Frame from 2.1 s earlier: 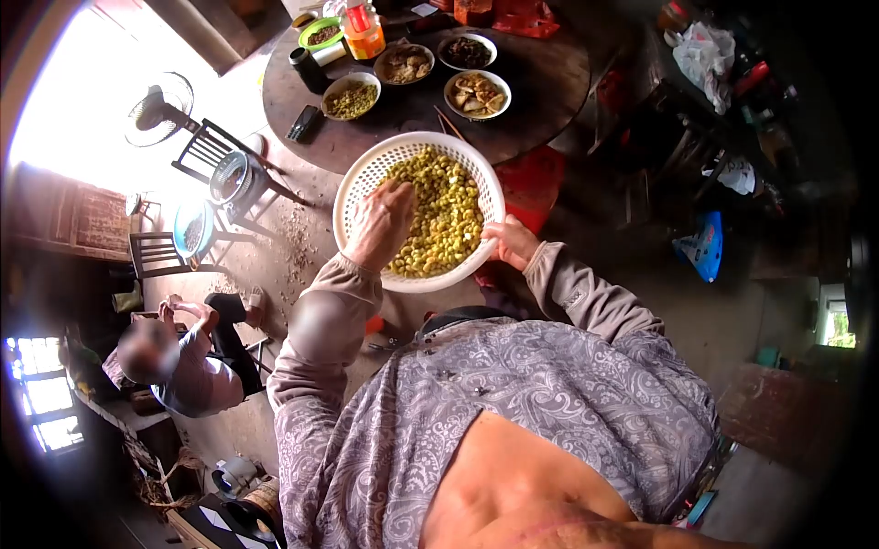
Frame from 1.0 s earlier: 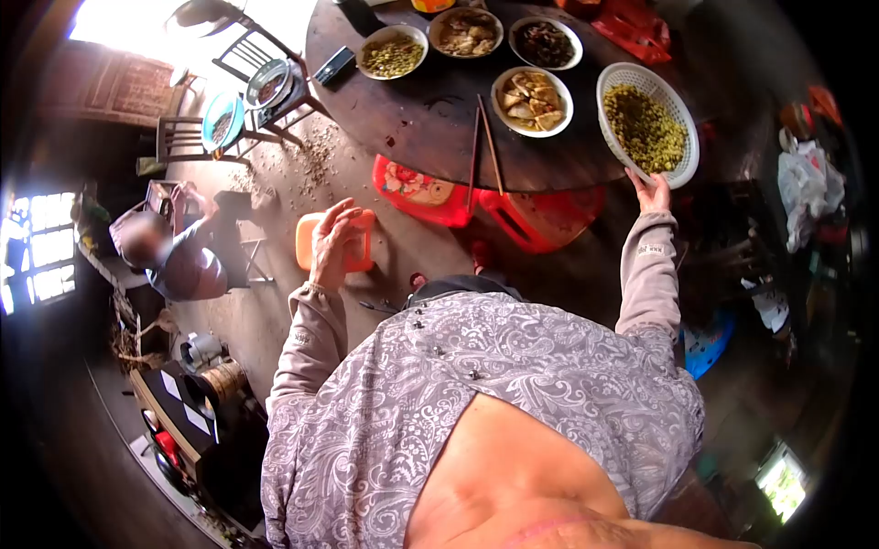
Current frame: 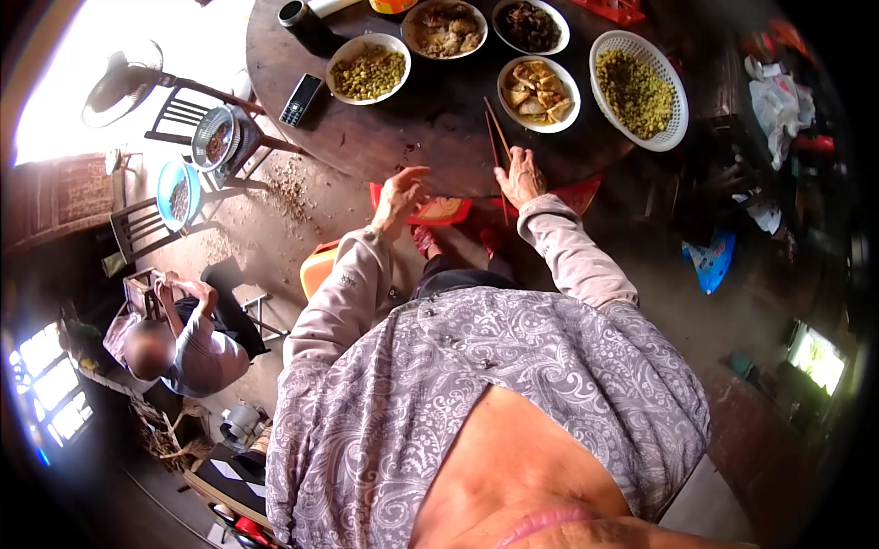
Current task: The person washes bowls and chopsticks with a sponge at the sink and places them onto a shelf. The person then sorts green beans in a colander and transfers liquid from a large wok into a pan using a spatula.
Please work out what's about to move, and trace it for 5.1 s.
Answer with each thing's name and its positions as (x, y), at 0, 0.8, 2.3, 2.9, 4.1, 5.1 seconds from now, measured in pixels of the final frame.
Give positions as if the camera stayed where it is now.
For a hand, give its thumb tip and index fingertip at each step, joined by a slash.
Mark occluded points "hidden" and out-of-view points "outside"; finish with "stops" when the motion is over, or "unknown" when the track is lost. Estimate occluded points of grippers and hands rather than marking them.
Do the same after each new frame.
white colander of green beans: (639, 91) (639, 91) (639, 91) (631, 93) (483, 53) (479, 61)
pair of wooden chopsticks: (497, 148) (491, 168) (574, 160) (567, 163) stops
white bowl of cooked green beans: (368, 69) (368, 69) (443, 97) (455, 102) (450, 114) (448, 118)
cooking oil bottle with red cap: (391, 4) (391, 4) (391, 4) (391, 4) (391, 4) outside
left hand: (422, 185)/(427, 173) (410, 210)/(418, 201) (428, 132)/(431, 134) (440, 135)/(447, 137) (440, 138)/(447, 141) (391, 5)/(393, 2)
right hand: (505, 171)/(515, 154) (509, 193)/(515, 180) (578, 127)/(587, 124) (637, 133)/(622, 132) (517, 99)/(510, 96) (563, 189)/(562, 183)

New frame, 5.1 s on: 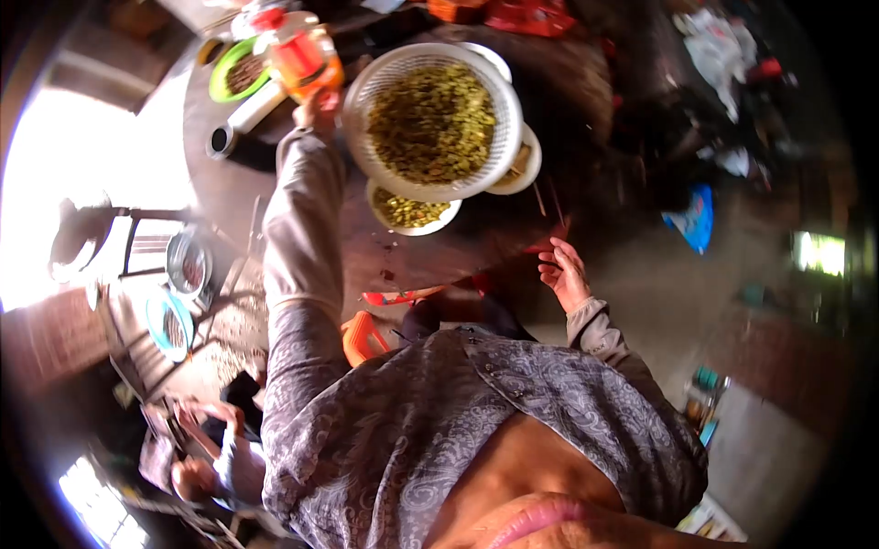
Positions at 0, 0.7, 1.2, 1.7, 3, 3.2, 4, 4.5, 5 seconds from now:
cooking oil bottle with red cap: (304, 60) (280, 52) (280, 52) (280, 52) (280, 52) (280, 52) (280, 52) hidden hidden
left hand: (315, 88)/(317, 82) (350, 274)/(348, 266) (412, 298)/(405, 290) (376, 234)/(370, 231) (396, 244)/(391, 241) (406, 247)/(396, 244) (574, 426)/(572, 425) (622, 518)/(623, 517) (617, 508)/(620, 503)
right hand: (558, 249)/(553, 239) (593, 128)/(595, 124) (585, 124)/(586, 121) (632, 209)/(632, 206) (634, 261)/(636, 259) (627, 288)/(629, 286) (574, 482)/(573, 479) (605, 527)/(605, 527) (615, 517)/(619, 516)

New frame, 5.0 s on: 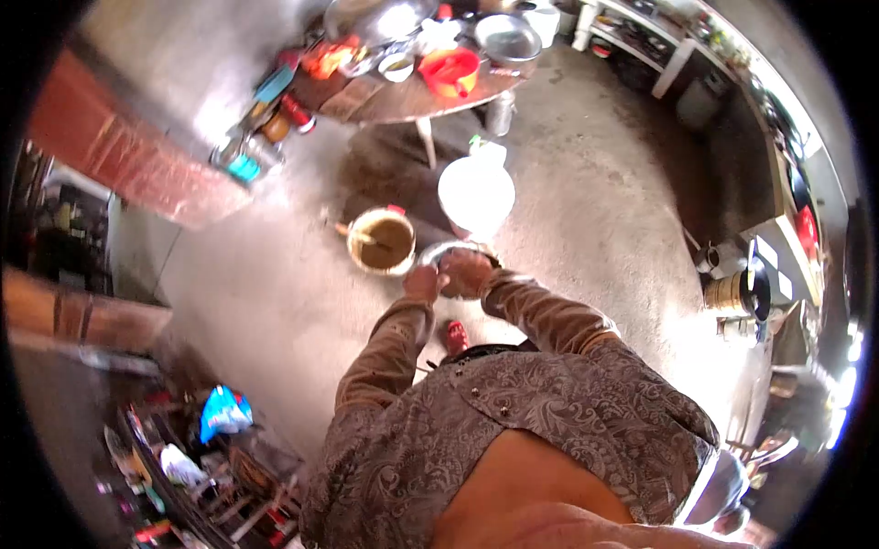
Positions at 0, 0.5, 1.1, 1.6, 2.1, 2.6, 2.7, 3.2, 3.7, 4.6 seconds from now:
metal spatula with wooden handle: hidden hidden hidden hidden (793, 183) (793, 183) (793, 183) (793, 183) (794, 184) (811, 174)
left hand: (440, 275)/(432, 276) (440, 267)/(438, 262) (456, 224)/(449, 222) (551, 143)/(549, 141) (683, 110)/(682, 112) (791, 139)/(791, 140) (799, 157)/(798, 157) (796, 204)/(794, 205) (795, 174)/(795, 180) (819, 176)/(816, 173)
right hand: (453, 269)/(445, 261) (527, 240)/(516, 224) (635, 188)/(632, 183) (693, 272)/(691, 274) (737, 247)/(734, 248) (746, 234)/(744, 237) (745, 234)/(743, 236) (744, 221)/(743, 223) (741, 203)/(740, 206) (744, 198)/(742, 200)

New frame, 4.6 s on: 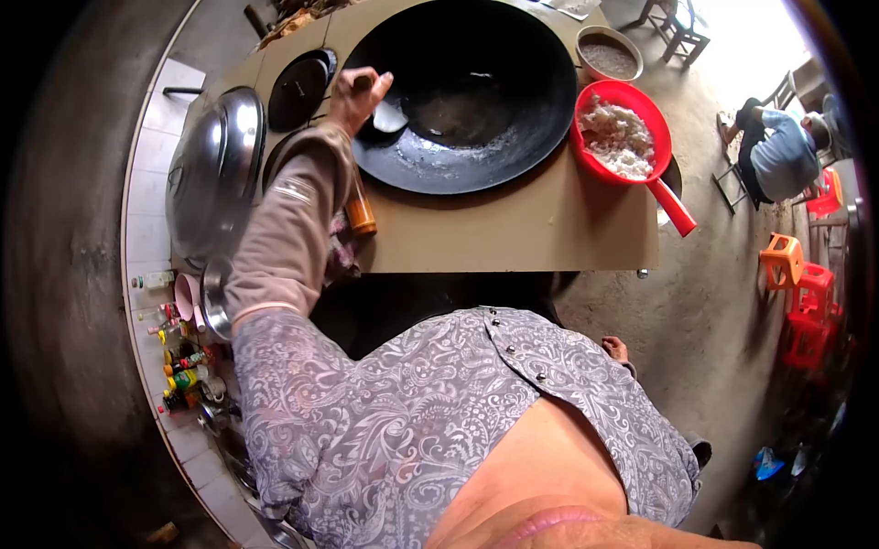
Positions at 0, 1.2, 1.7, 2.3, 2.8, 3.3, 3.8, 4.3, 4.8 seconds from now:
metal spatula with wooden handle: (375, 102) (464, 85) (458, 113) (462, 115) (385, 128) (459, 83) (370, 112) (410, 75) (439, 105)
bowl of brownish liquid: (608, 55) (608, 55) (612, 53) (577, 13) stops
red plastic scoop of rice: (621, 133) (621, 133) (621, 133) (621, 133) (621, 133) (624, 134) (633, 151) (680, 210) (680, 226)
left hand: (391, 73)/(379, 87) (436, 85)/(444, 94) (447, 114)/(447, 116) (453, 117)/(452, 120) (342, 39)/(351, 77) (424, 68)/(436, 76) (386, 47)/(375, 73) (397, 42)/(398, 54) (398, 57)/(405, 72)
right hand: (604, 339)/(603, 336) (718, 215)/(717, 207) (632, 65)/(625, 60) (595, 25)/(588, 25) (672, 156)/(667, 159) (665, 200)/(652, 199) (665, 236)/(654, 225) (682, 303)/(676, 288) (675, 315)/(668, 300)

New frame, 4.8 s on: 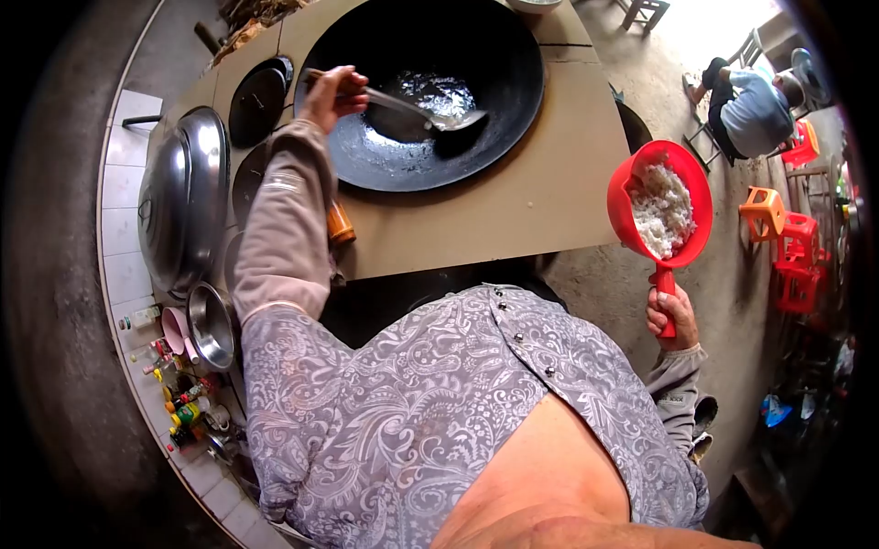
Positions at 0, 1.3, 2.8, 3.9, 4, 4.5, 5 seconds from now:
metal spatula with wooden handle: (398, 104) (448, 155) (341, 203) stops
red plastic scoop of rice: (661, 203) (636, 232) (243, 308) hidden hidden hidden hidden
left hand: (349, 61)/(358, 76) (464, 214)/(447, 194) (373, 474)/(373, 468) (469, 522)/(468, 519) (468, 523)/(468, 519) (465, 543)/(464, 541) outside
right hand: (664, 294)/(655, 279) (663, 314)/(650, 290) (287, 328)/(286, 324) (357, 508)/(359, 504) (358, 508)/(360, 505) (368, 538)/(368, 536) outside

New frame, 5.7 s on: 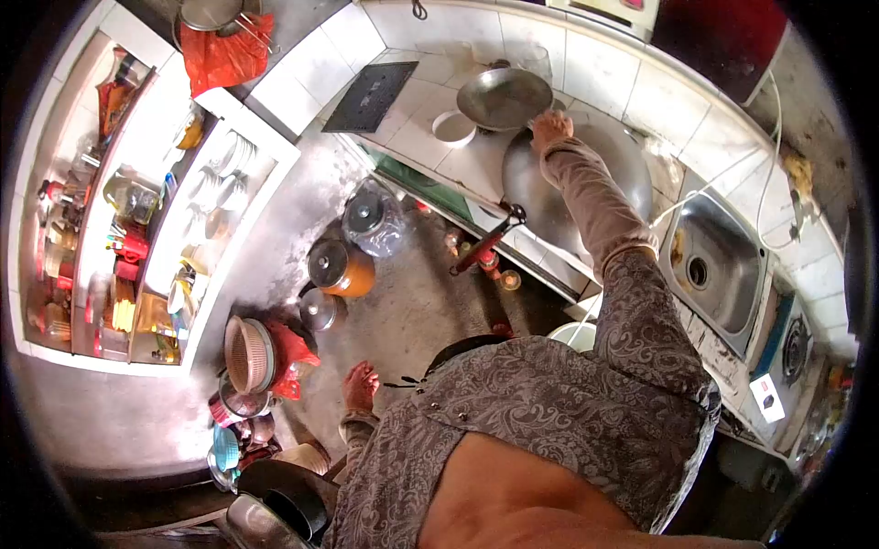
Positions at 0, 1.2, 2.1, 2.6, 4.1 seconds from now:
small metal pan with handle: (504, 99) (582, 537) outside hidden hidden
left hand: (361, 366)/(367, 362) (538, 319)/(539, 323) outside/(656, 548) outside unknown
right hand: (533, 131)/(541, 117) (521, 522)/(513, 524) outside outside unknown

